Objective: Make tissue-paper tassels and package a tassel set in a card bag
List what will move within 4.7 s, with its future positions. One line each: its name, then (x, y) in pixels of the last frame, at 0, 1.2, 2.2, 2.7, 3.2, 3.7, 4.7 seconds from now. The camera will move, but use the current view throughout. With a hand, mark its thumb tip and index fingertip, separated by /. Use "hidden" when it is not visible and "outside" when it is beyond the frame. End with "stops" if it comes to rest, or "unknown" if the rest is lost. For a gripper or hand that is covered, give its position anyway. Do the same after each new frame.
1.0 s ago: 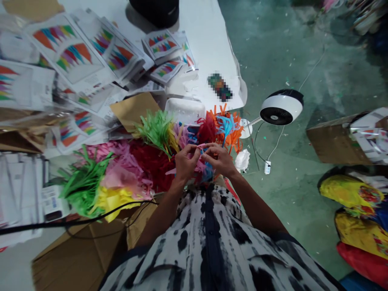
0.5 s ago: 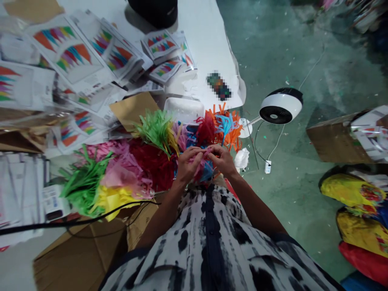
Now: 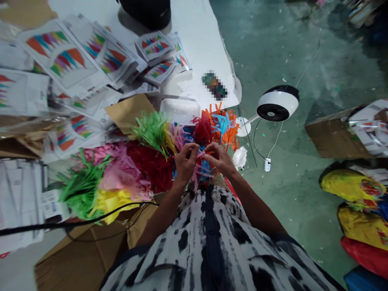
string of multicolored tassels: (203, 170) (194, 167) (191, 171) stops
yellow tissue tassel: (170, 142) (170, 146) (178, 154) (179, 151) (180, 151) (182, 151) (183, 153)
left hand: (200, 149)/(200, 149) (177, 161)/(176, 165) (178, 148)/(178, 149) (175, 144)/(177, 141) (175, 144)/(176, 143) (186, 149)/(186, 147) (185, 150)/(183, 150)
right hand: (203, 155)/(204, 154) (204, 148)/(206, 151) (180, 156)/(185, 156) (181, 153)/(187, 154) (183, 150)/(189, 152) (184, 150)/(190, 153) (186, 152)/(186, 154)

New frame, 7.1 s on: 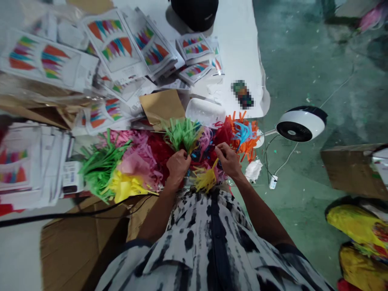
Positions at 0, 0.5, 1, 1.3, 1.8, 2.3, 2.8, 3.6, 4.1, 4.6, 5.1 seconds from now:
string of multicolored tassels: (207, 176) (208, 174) (205, 173) (204, 173) (205, 174) (207, 174) (206, 173) (208, 173) (208, 174) (212, 172) (221, 178)
light green tissue tassel: (189, 139) (198, 143) (198, 145) (198, 146) (198, 147) (201, 148) (198, 150) (203, 154) (204, 156) hidden hidden
left hand: (189, 155)/(186, 157) (196, 160)/(194, 163) (204, 153)/(202, 150) (202, 150)/(204, 149) (200, 148)/(202, 145) (205, 149)/(206, 149) (203, 148)/(202, 147) (208, 156)/(208, 155) (205, 149)/(204, 150) (212, 159)/(213, 152) (234, 170)/(227, 167)
right hand: (216, 148)/(217, 151) (205, 155)/(206, 156) (206, 149)/(208, 153) (206, 148)/(209, 151) (207, 148)/(209, 151) (209, 149)/(210, 152) (208, 149)/(208, 149) (209, 153)/(210, 150) (207, 154)/(207, 150) (218, 151)/(219, 151) (235, 159)/(235, 158)

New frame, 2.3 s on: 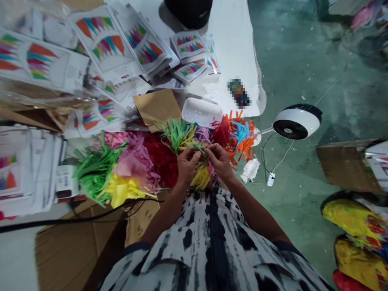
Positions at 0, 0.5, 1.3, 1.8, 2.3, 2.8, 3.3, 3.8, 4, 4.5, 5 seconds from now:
string of multicolored tassels: (205, 175) (204, 174) (206, 175) (205, 175) (209, 173) (218, 179) (223, 194) (220, 197) (224, 199) (230, 183) (234, 176)
light green tissue tassel: (198, 149) (195, 151) (200, 155) (202, 157) hidden hidden hidden hidden hidden hidden hidden
orange tissue tassel: hidden hidden hidden hidden hidden hidden hidden hidden (258, 158) (254, 146) (256, 143)
left hand: (202, 150)/(203, 150) (200, 149)/(199, 148) (205, 157)/(205, 156) (202, 150)/(201, 151) (210, 160)/(210, 152) (231, 171)/(224, 168) (241, 188)/(236, 182) (244, 197)/(231, 190) (245, 199)/(235, 192) (245, 160)/(246, 160) (258, 141)/(256, 143)
right hand: (206, 150)/(207, 153) (205, 150)/(205, 150) (206, 154)/(207, 151) (204, 155)/(204, 151) (215, 151)/(216, 151) (232, 161)/(232, 159) (252, 171)/(250, 166) (262, 178)/(258, 175) (276, 173)/(271, 175) (265, 167)/(260, 171) (266, 161)/(261, 163)

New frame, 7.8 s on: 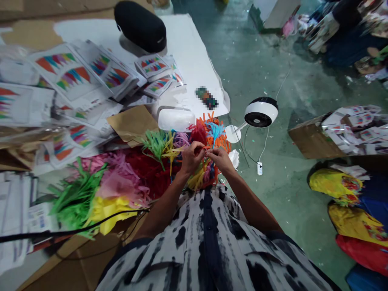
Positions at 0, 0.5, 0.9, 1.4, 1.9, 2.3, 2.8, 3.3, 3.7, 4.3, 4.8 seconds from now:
orange tissue tassel: (202, 154) (205, 153) (206, 155) (206, 155) (202, 170) (201, 170) (203, 170) (206, 163) (207, 162) (208, 162) hidden
left hand: (205, 149)/(205, 149) (208, 152)/(207, 152) (208, 152)/(206, 155) (205, 148)/(204, 153) (209, 155)/(208, 154) (209, 155)/(207, 155) (206, 153)/(205, 154) (208, 154)/(206, 155) (209, 156)/(207, 156) (209, 155)/(208, 156) (213, 157)/(213, 154)
right hand: (205, 153)/(206, 157) (206, 153)/(208, 158) (208, 155)/(209, 158) (205, 155)/(208, 158) (208, 152)/(210, 155) (208, 152)/(211, 156) (208, 153)/(209, 157) (207, 157)/(209, 162) (209, 156)/(211, 162) (208, 159)/(209, 159) (215, 154)/(216, 155)

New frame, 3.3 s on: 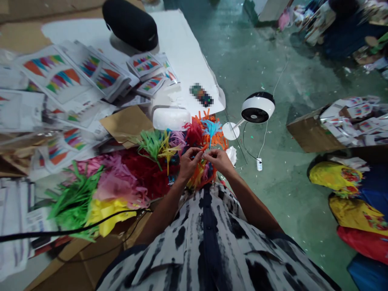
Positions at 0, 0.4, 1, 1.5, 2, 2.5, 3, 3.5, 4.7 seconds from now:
string of multicolored tassels: (202, 174) (202, 174) (202, 174) (205, 172) (205, 170) (208, 166) (205, 167) (201, 172) (205, 171)
light blue tissue tassel: (212, 127) (212, 127) (212, 127) (212, 127) (212, 127) (210, 125) (211, 141) (205, 152) (207, 147)
left hand: (203, 152)/(202, 153) (204, 154)/(203, 154) (204, 153)/(204, 154) (208, 155)/(209, 152) (213, 160)/(213, 160) (217, 139)/(216, 142) (212, 132)/(211, 133) (207, 139)/(210, 140) (209, 145)/(207, 146)
right hand: (203, 155)/(205, 160) (204, 154)/(207, 160) (204, 156)/(205, 157) (211, 151)/(211, 153) (226, 143)/(224, 149) (221, 145)/(221, 150) (215, 143)/(215, 146) (210, 148)/(209, 152) (209, 148)/(211, 151)

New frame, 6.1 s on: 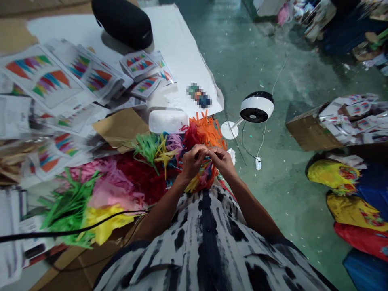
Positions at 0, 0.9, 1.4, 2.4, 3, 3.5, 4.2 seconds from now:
light blue tissue tassel: (205, 162) (199, 162) (196, 162) hidden hidden hidden hidden
red tissue tassel: (192, 134) (192, 134) (190, 136) (200, 150) (203, 150) (200, 148) (204, 149)
left hand: (208, 152)/(207, 151) (191, 150)/(191, 151) (189, 143)/(187, 146) (204, 143)/(204, 140) (208, 144)/(208, 146) (204, 144)/(203, 148) (211, 149)/(211, 148)
right hand: (209, 151)/(210, 156) (222, 149)/(223, 154) (219, 149)/(220, 155) (209, 150)/(209, 154) (209, 150)/(208, 153) (209, 150)/(212, 155) (212, 149)/(212, 153)

